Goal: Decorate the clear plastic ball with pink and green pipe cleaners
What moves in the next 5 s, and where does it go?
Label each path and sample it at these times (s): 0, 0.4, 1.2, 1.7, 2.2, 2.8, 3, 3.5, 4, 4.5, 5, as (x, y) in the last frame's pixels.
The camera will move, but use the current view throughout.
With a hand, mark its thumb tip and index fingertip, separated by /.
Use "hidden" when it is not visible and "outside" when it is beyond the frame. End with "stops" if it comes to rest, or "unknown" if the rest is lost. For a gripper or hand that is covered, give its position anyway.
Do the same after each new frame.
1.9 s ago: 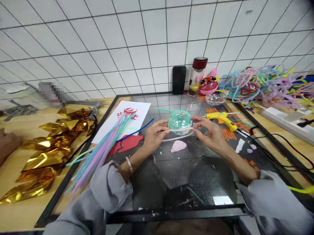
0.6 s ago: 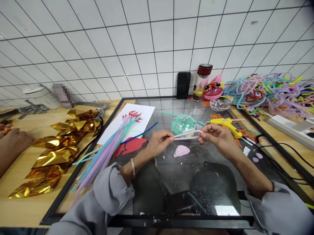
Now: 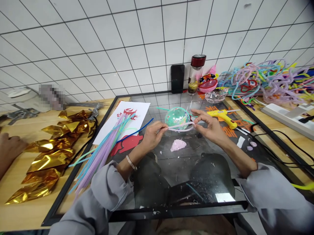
clear plastic ball half: (178, 118) (178, 118) (180, 125) (182, 124) (183, 124) (183, 124) (183, 124) (183, 124) (183, 124) stops
right hand: (192, 125)/(195, 126) (191, 125)/(195, 125) (196, 131)/(197, 132) (196, 130)/(197, 131) stops

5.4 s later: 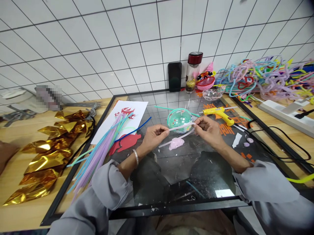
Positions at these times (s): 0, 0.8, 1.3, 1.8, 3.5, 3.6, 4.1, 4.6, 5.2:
pale pink pipe cleaner: (182, 129) (184, 126) (184, 126) (190, 130) (183, 125) (186, 126) (192, 128) (194, 131) (196, 130)
left hand: (169, 132)/(168, 134) (171, 132)/(169, 135) (170, 132)/(167, 134) (178, 137)/(175, 140) (183, 134)/(179, 142) (184, 134)/(180, 141) (185, 137)/(184, 141) (186, 135)/(182, 136) (185, 135)/(187, 136)
right hand: (191, 125)/(196, 127) (197, 122)/(202, 121) (197, 122)/(199, 119) (178, 138)/(178, 134) unknown

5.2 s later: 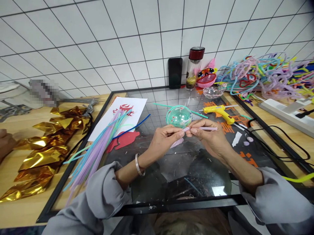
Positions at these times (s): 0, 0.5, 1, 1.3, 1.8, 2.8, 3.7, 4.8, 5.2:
pale pink pipe cleaner: (196, 129) (184, 132) (183, 126) (181, 125) (180, 127) (179, 126) (177, 131) (182, 134) (182, 137)
left hand: (185, 133)/(186, 135) (183, 134)/(183, 141) (176, 132)/(176, 129) (169, 130)/(167, 128) (169, 129)/(167, 125) (168, 124)/(168, 115) (169, 131)/(170, 116) (180, 137)/(181, 140) (182, 136)/(184, 140)
right hand: (190, 130)/(194, 130) (191, 129)/(186, 128) (197, 123)/(196, 126) (198, 123)/(197, 126) (197, 124)/(194, 125) (191, 124)/(190, 125) (193, 127)/(191, 128) (188, 134)/(185, 134) (187, 136)/(184, 139)

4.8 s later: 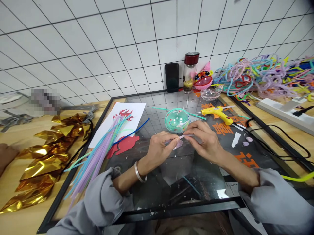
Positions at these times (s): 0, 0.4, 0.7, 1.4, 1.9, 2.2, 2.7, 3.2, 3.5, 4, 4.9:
pale pink pipe cleaner: (181, 137) (181, 140) (182, 139) (180, 132) (180, 129) (181, 127) (180, 122) (180, 123) (180, 127) stops
left hand: (179, 139)/(181, 143) (180, 138)/(183, 143) (183, 139)/(181, 150) (172, 139)/(173, 138) (166, 131)/(167, 132) (168, 129)/(168, 128) (167, 121)/(166, 123) (167, 122)/(166, 123) (167, 125)/(167, 126) (167, 127)/(168, 127) (168, 129)/(168, 130)
right hand: (187, 137)/(184, 137) (185, 139)/(183, 141) (185, 140)/(180, 133) (195, 130)/(193, 132) (195, 129)/(195, 131) (195, 126)/(198, 128) (192, 121)/(195, 123) (192, 124)/(195, 126) (194, 128)/(196, 130) stops

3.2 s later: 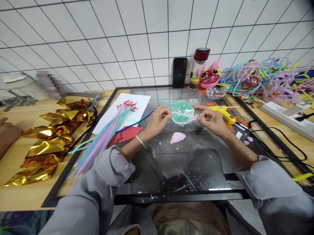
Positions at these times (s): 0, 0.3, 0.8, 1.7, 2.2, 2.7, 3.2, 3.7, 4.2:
left hand: (171, 116)/(170, 117) (171, 118)/(171, 119) (171, 120)/(172, 121) (172, 123)/(172, 124) (171, 122)/(171, 122) (172, 121)/(171, 121) (172, 120)/(172, 120) (170, 120)/(170, 119) (171, 120)/(168, 118)

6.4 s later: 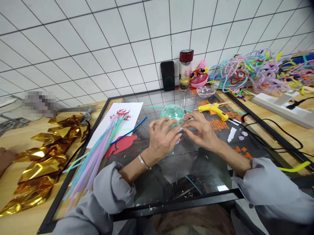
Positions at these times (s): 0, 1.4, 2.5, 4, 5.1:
pale pink pipe cleaner: (180, 131) (181, 134) (178, 127) (175, 123) (175, 124)
left hand: (179, 133)/(180, 128) (179, 133)/(177, 135) (164, 130)/(163, 132) (161, 122)/(161, 123) (162, 123)/(160, 121)
right hand: (185, 128)/(183, 130) (183, 133)/(181, 135) (194, 122)/(192, 124) (188, 118)/(188, 120) (187, 120)/(189, 122)

